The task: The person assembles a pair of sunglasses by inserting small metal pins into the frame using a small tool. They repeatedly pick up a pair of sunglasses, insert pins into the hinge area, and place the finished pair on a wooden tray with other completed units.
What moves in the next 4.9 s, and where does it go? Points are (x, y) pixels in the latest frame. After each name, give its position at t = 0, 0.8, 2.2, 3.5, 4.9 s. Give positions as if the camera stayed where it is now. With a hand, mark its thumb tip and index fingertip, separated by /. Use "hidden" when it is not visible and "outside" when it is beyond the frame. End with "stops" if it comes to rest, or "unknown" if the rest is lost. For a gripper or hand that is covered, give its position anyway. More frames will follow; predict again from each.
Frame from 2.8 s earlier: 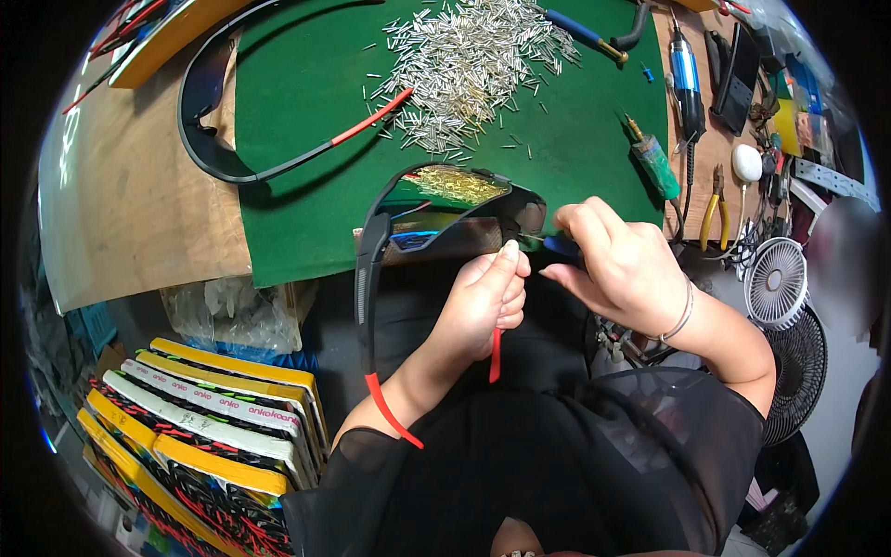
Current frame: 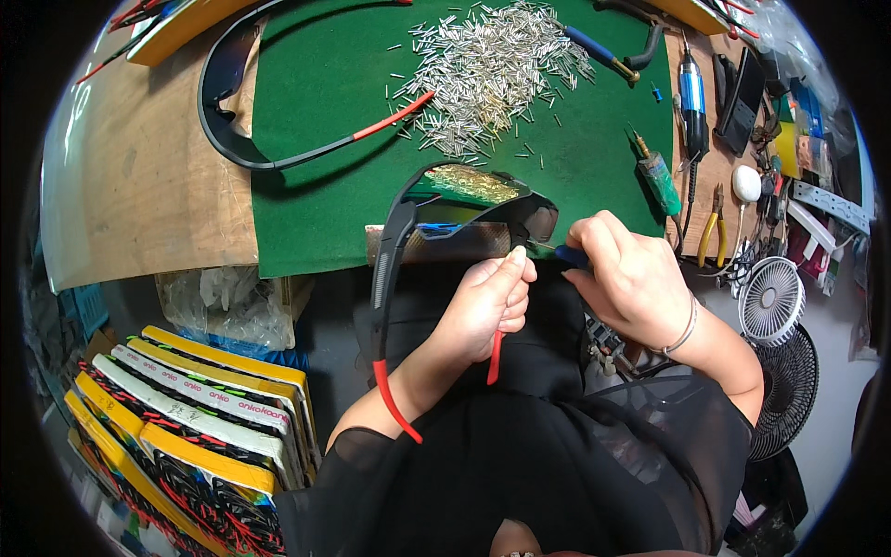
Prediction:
black sunglasses with red temple tips: (466, 206) (539, 252) (453, 255) (472, 250) (498, 275)
blue and brass precision screwdriver: (571, 256) (588, 140) (591, 148) stops
yellow-handled pliers: (714, 224) (714, 224) (569, 319) (560, 337) (567, 340)
left hand: (517, 246)/(527, 277) (520, 276)/(529, 296) (497, 273)/(500, 288) (505, 283)/(507, 305) (513, 290)/(515, 313)
right hand: (572, 267)/(589, 251) (597, 169)/(606, 126) (564, 343)/(568, 299) (559, 353)/(562, 321) (563, 360)/(565, 328)

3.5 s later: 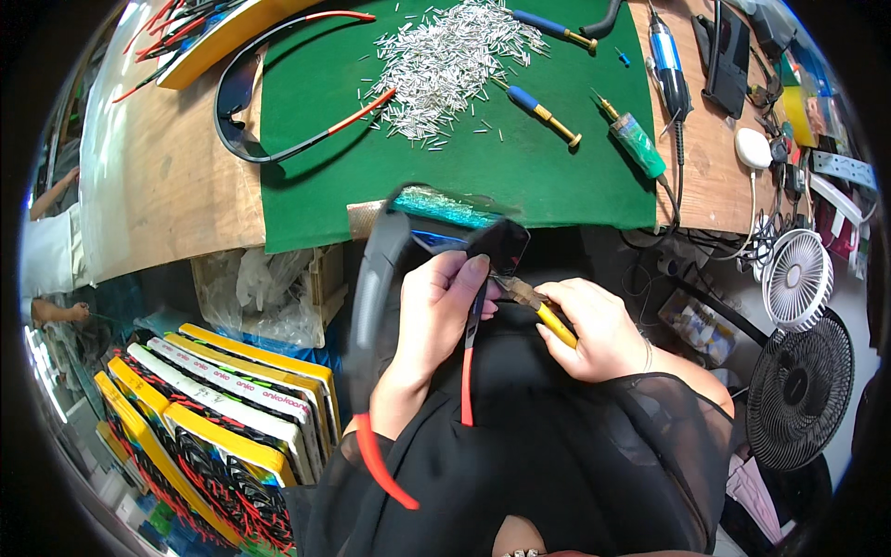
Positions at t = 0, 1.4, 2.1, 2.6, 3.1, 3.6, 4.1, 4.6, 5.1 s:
black sunglasses with red temple tips: (448, 226) (472, 247) (489, 259) (486, 250) (450, 240) (375, 171) (551, 242) (511, 173) (510, 242)
yellow-handled pliers: (540, 309) (549, 314) (563, 321) (559, 323) (559, 322) (741, 196) (725, 198) stops
left hand: (481, 256)/(487, 279) (486, 261)/(492, 285) (485, 269)/(491, 271) (492, 266)/(496, 286) (443, 245)/(454, 260) (442, 223)/(457, 247) (503, 248)/(501, 256) (485, 273)/(499, 254) (481, 273)/(493, 253)
right hand: (545, 329)/(542, 293) (550, 337)/(547, 302) (554, 347)/(547, 323) (559, 344)/(553, 312) (560, 345)/(559, 316) (730, 194)/(749, 184) (544, 251)/(533, 191) (514, 204)/(512, 197) (525, 219)/(523, 203)

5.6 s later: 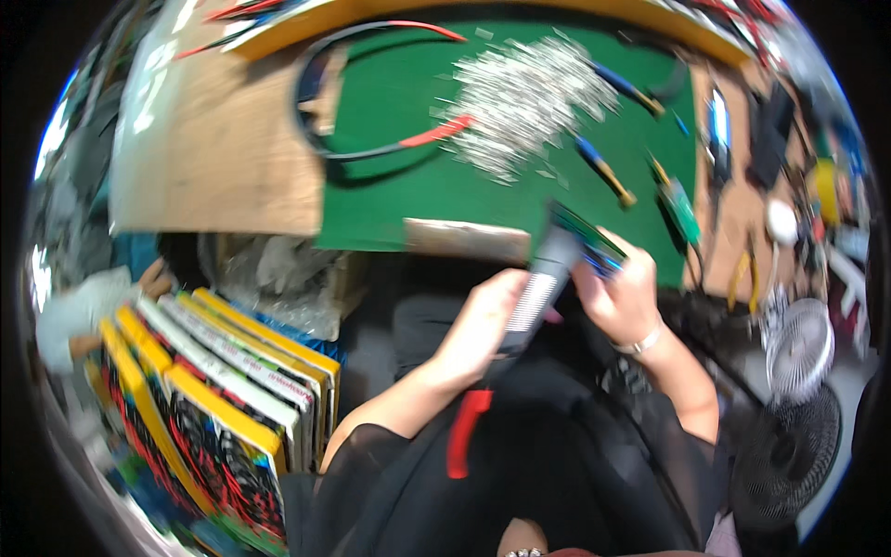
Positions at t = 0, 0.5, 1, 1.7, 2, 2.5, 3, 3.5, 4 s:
black sunglasses with red temple tips: (574, 248) (582, 258) (567, 245) (501, 220) (494, 233) (496, 238) (495, 232) (495, 210) (515, 215)
green corded tool with brass tip: (678, 207) (678, 207) (678, 207) (689, 196) (609, 243) (605, 221) (606, 217) (639, 299) (591, 298)
left hand: (527, 281)/(546, 292) (559, 279)/(562, 296) (548, 276)/(556, 293) (541, 272)/(553, 292) (536, 270)/(545, 291) (535, 272)/(549, 297) (535, 270)/(549, 292) (534, 263)/(549, 283) (537, 261)/(554, 286)
right hand: (579, 262)/(578, 252) (587, 268)/(588, 270) (600, 275)/(595, 224) (677, 197)/(688, 174) (605, 264)/(604, 225) (586, 234)/(577, 193) (583, 228)/(578, 185) (624, 320)/(598, 275) (590, 313)/(568, 280)

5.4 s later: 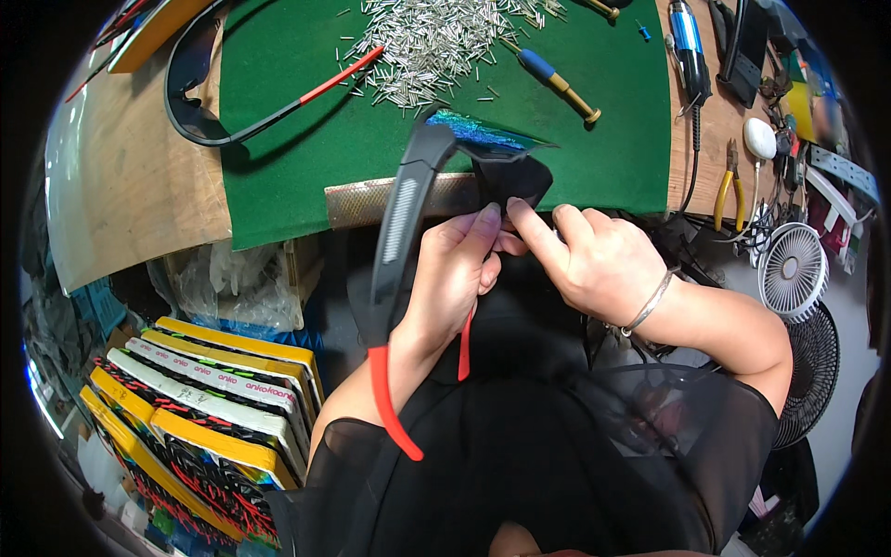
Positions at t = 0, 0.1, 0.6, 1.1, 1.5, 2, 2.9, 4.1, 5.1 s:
black sunglasses with red temple tips: (473, 150) (464, 140) (466, 170) (567, 239) (448, 246) (184, 128) hidden hidden hidden
black sunglasses with red temple tips: hidden hidden hidden hidden hidden hidden hidden outside (221, 98)
green corded tool with brass tip: hidden hidden (623, 92) (652, 113) stops
left hand: (488, 206)/(518, 243) (487, 204)/(516, 240) (500, 223)/(514, 217) (516, 232)/(520, 210) (447, 223)/(441, 169) (160, 109)/(170, 118) unknown
right hand: (547, 247)/(522, 208) (553, 243)/(523, 204) (610, 104)/(626, 59) (535, 210)/(534, 161) (458, 301)/(467, 293) (547, 161)/(545, 158) (543, 180)/(544, 167) (547, 164)/(549, 154) (546, 153)/(546, 147)

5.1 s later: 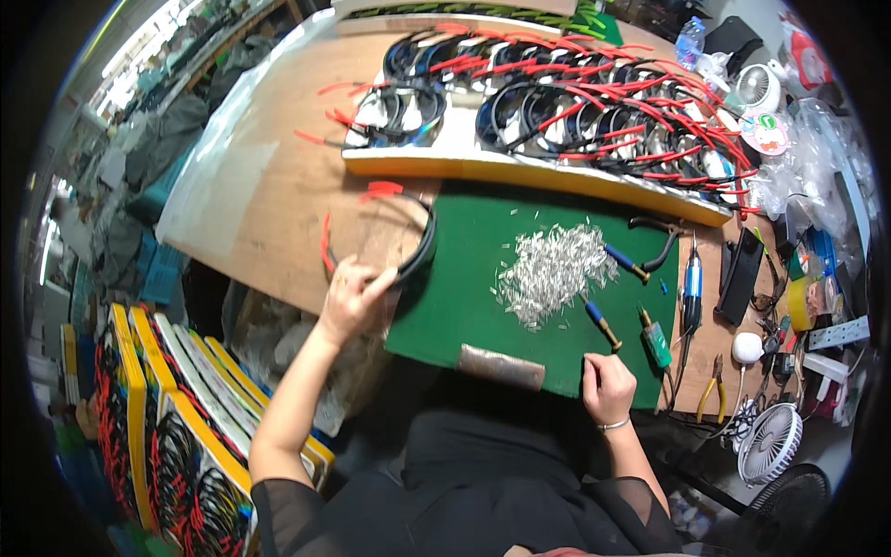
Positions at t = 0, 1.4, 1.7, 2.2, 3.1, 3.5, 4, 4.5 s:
black sunglasses with red temple tips: (411, 258) (562, 400) (550, 426) (538, 446) (502, 440) (514, 440) stops
blue and brass precision screwdriver: (600, 320) (600, 320) (600, 320) (600, 320) (603, 354) (578, 395) (576, 395) (569, 392)
left hand: (383, 293)/(393, 273) (503, 405)/(522, 375) (561, 374)/(564, 365) (566, 405)/(571, 404) (545, 393)/(554, 414) (546, 392)/(559, 408) stops
right hand: (590, 363)/(591, 359) (624, 436)/(627, 426) (558, 517)/(551, 499) (572, 378)/(575, 370) (604, 360)/(609, 351) (579, 400)/(567, 389) (583, 403)/(571, 390) (581, 407)/(580, 397)

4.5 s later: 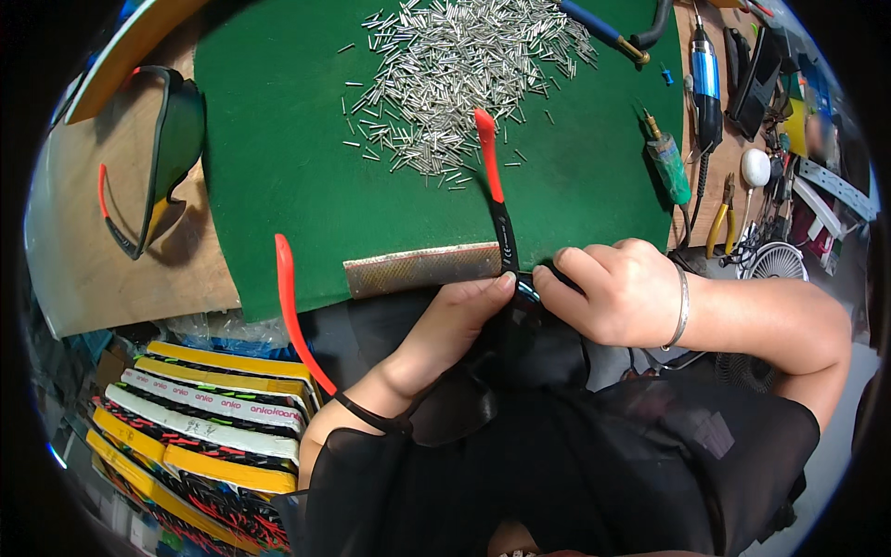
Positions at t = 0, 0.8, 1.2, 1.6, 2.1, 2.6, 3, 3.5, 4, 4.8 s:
black sunglasses with red temple tips: (480, 365) (495, 385) (514, 378) (543, 324) (567, 281) (431, 223) (426, 233) (434, 263) (439, 287) (523, 262)
blue and brass precision screwdriver: (546, 276) (597, 269) (593, 278) (639, 273) (611, 469) (591, 288) (562, 271) (558, 275) (554, 278) (622, 238)
left hand: (511, 272)/(536, 285) (509, 298)/(531, 291) (531, 299)/(534, 288) (534, 321)/(529, 276) (525, 308)/(540, 293) (506, 276)/(522, 290) (504, 272)/(522, 288) (497, 265)/(520, 291) (511, 270)/(515, 313) (528, 282)/(538, 303)
right hand: (569, 293)/(566, 283) (589, 287)/(586, 260) (562, 308)/(565, 288) (590, 284)/(614, 265) (583, 401)/(618, 389) (596, 295)/(585, 279) (562, 276)/(555, 259) (555, 279)/(560, 262) (557, 290)/(557, 271) (591, 285)/(582, 243)

